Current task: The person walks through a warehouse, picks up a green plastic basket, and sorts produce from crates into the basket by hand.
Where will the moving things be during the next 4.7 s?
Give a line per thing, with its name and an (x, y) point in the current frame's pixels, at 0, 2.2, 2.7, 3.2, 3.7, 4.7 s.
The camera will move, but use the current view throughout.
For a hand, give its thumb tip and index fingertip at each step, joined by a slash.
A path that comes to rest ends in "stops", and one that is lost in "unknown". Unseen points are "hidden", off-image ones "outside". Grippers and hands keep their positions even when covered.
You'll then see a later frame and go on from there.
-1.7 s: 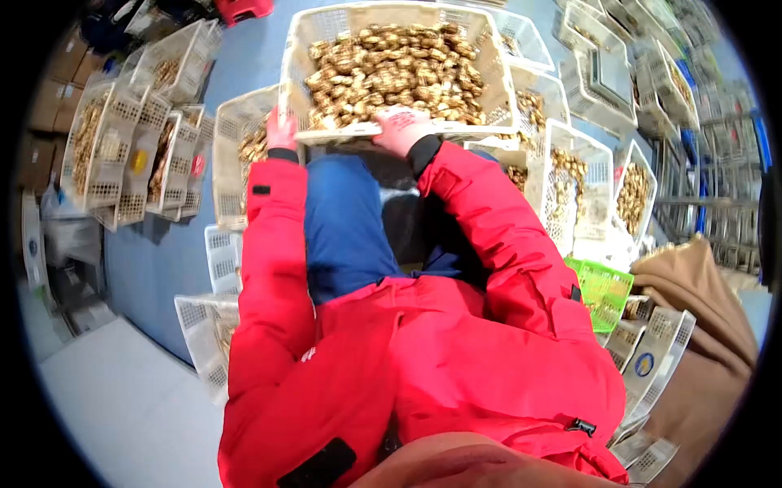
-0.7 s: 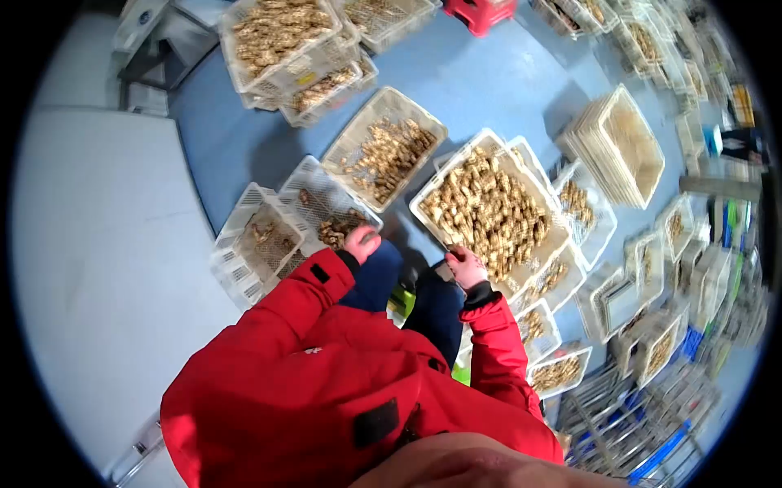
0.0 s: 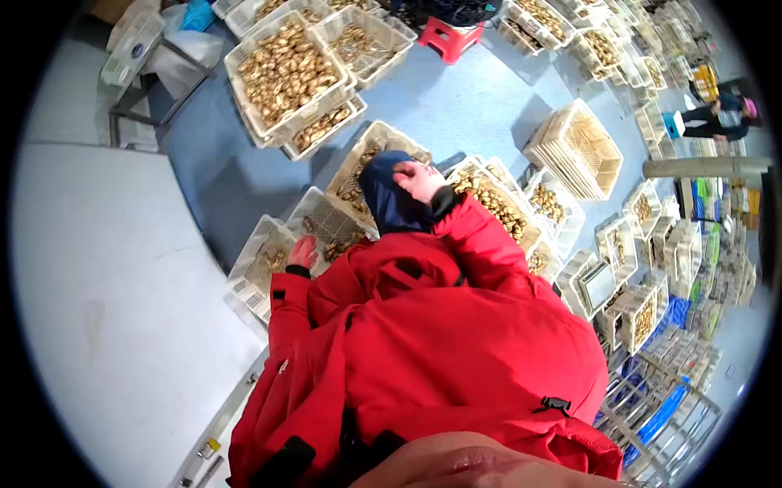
left hand: (302, 241)/(309, 236) (568, 19)/(568, 19) (649, 63)/(649, 62) (657, 73)/(655, 74) (680, 100)/(678, 101) (696, 128)/(694, 128)
right hand: (398, 179)/(398, 170) (635, 122)/(634, 122) (674, 132)/(672, 133) (692, 142)/(691, 142) (696, 156)/(694, 157) (706, 177)/(704, 177)

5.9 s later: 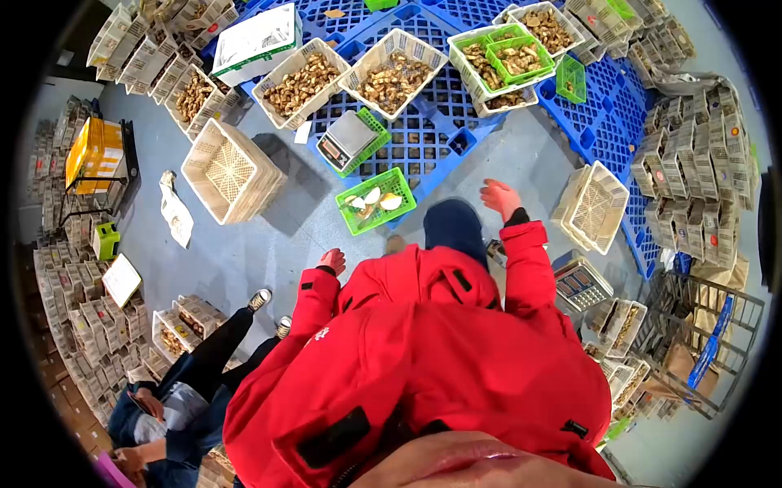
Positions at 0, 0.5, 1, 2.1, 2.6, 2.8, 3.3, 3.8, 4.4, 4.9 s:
left hand: (332, 251)/(340, 252) (352, 177)/(346, 177) (307, 48)/(317, 47) outside outside outside outside/(353, 1) outside outside outside
right hand: (492, 186)/(485, 182) (501, 95)/(494, 96) outside outside outside outside outside outside outside outside

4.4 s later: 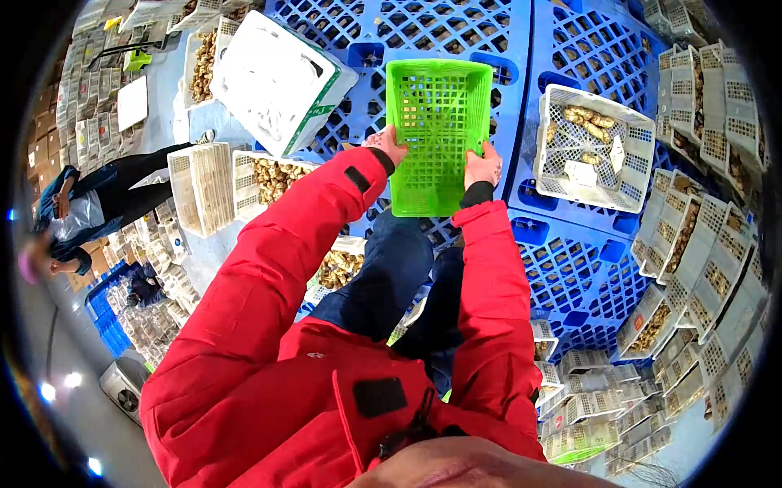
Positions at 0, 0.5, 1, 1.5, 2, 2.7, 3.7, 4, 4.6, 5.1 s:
green plastic basket: (437, 137) (426, 123) (657, 264) (749, 326) hidden hidden hidden hidden hidden hidden
left hand: (405, 145)/(398, 136) (369, 125)/(375, 129) (589, 284)/(592, 256) (744, 346)/(740, 327) unknown
right hand: (470, 149)/(481, 143) (509, 146)/(512, 129) (674, 452)/(684, 433) unknown

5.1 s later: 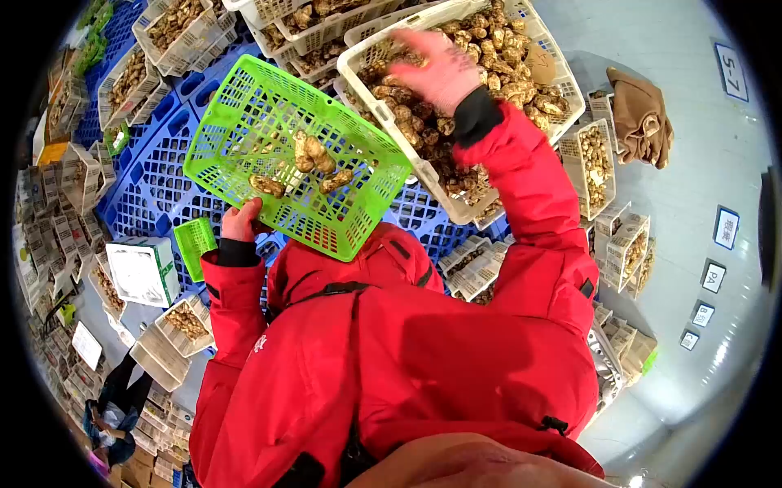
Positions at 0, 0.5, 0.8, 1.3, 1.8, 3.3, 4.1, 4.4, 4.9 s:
brown matsutake mushroom: (336, 181) (336, 178) (336, 177) (334, 177) (337, 179) (344, 197) stops
brown matsutake mushroom: (302, 151) (301, 151) (303, 150) (301, 151) (304, 153) (300, 153) (324, 146) stops
brown matsutake mushroom: (320, 155) (346, 142) stops
brown matsutake mushroom: hidden (438, 40) (390, 81) (412, 75) hidden hidden hidden hidden hidden
brown matsutake mushroom: hidden hidden hidden hidden (452, 32) (258, 133) (259, 130) (259, 128) (267, 130)
brown matsutake mushroom: hidden hidden hidden hidden hidden (479, 67) (335, 189) (346, 177) (344, 173)
brown matsutake mushroom: hidden hidden hidden hidden hidden hidden (496, 31) (303, 176) (314, 152)
brown matsutake mushroom: hidden hidden hidden hidden hidden hidden hidden (450, 48) (477, 37)
right hand: (400, 72)/(405, 35) (459, 57)/(455, 39) (422, 79)/(411, 63) (442, 75)/(444, 54) (444, 40)/(454, 24) (476, 69)/(483, 51) (483, 38)/(491, 24) (442, 58)/(445, 35) (501, 35)/(474, 25)

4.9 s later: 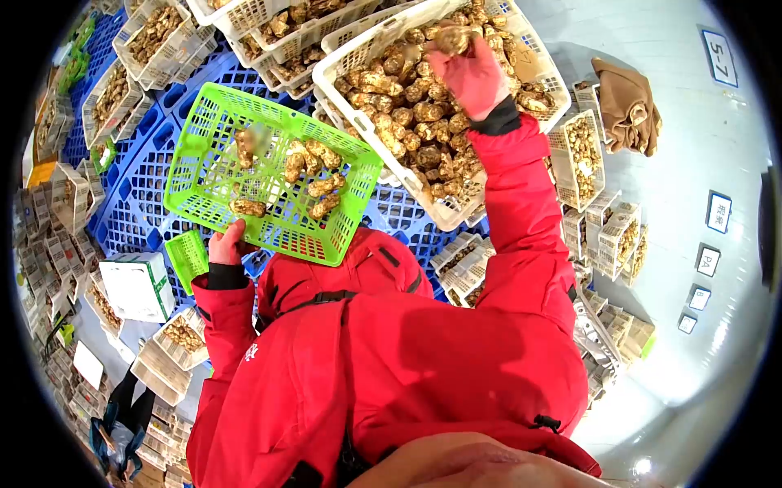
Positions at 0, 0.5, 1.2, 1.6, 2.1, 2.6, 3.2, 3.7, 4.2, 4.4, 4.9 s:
green plastic basket: (272, 173) (273, 172) (270, 171) (265, 181) (273, 184) (254, 194) (236, 218) (234, 229) stops
white plastic crate of mushrooms: (441, 100) (441, 100) (441, 100) (441, 100) (441, 100) (441, 100) (434, 102) (450, 92) (469, 91) stops
brown matsutake mushroom: (324, 206) (325, 205) (325, 203) (320, 207) (326, 211) (305, 213) hidden hidden hidden hidden hidden
brown matsutake mushroom: (246, 148) (281, 148) (278, 148) (270, 155) (279, 158) hidden hidden hidden hidden hidden hidden
brown matsutake mushroom: (453, 40) (302, 181) (289, 219) (287, 225) (293, 226) (279, 232) hidden hidden hidden hidden hidden
left hand: (238, 222)/(247, 217) (238, 220)/(246, 216) (240, 220)/(249, 217) (237, 228)/(244, 224) (243, 227)/(250, 226) (243, 241)/(242, 243) (231, 255)/(235, 258) stops
right hand: (479, 37)/(450, 28) (392, 58)/(399, 22) (405, 87)/(400, 69) (424, 86)/(426, 66) (426, 117)/(420, 94) (347, 162)/(347, 123) (400, 167)/(409, 139) (450, 132)/(460, 114) (489, 116)/(502, 96) (485, 116)/(498, 96) (472, 119)/(485, 99)

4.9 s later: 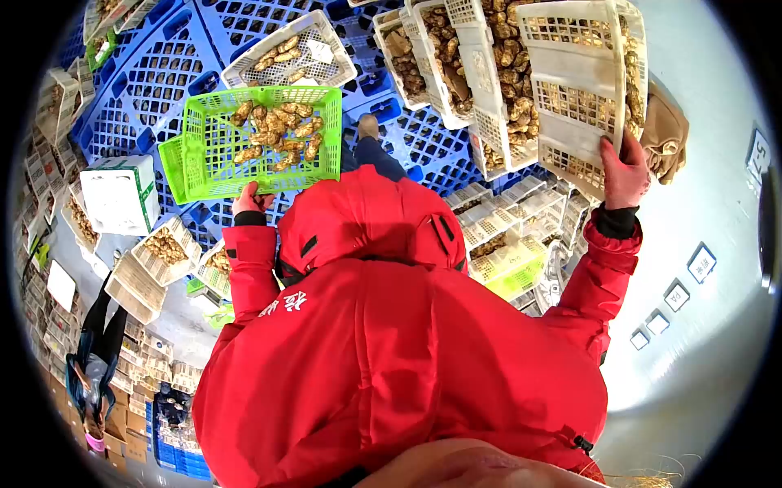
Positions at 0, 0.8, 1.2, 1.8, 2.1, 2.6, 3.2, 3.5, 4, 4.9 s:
green plastic basket: (262, 142) (263, 137) (267, 131) (265, 128) (266, 109) (276, 102) (279, 118) (300, 114) (310, 118) (348, 104)
white plastic crate of mushrooms: (584, 91) (571, 82) (564, 82) (566, 83) (568, 79) stops
brown cardboard label: hidden hidden hidden hidden (671, 112) (679, 136) (643, 98) (641, 94) (665, 105) (617, 61)
left hand: (250, 181)/(255, 183) (251, 180)/(254, 183) (256, 175)/(257, 180) (252, 171)/(253, 175) (247, 153)/(247, 161) (250, 147)/(252, 152) (262, 169)/(265, 177) (281, 163)/(285, 172) (290, 168)/(295, 172) (310, 161)/(307, 174)
right hand: (605, 140)/(620, 127) (567, 136)/(578, 117) (529, 140)/(541, 118) (529, 139)/(540, 122) (530, 157)/(554, 131) (642, 151)/(652, 138) (651, 95)/(651, 89) (644, 92)/(646, 80) (676, 114)/(670, 103) (642, 135)/(644, 119)

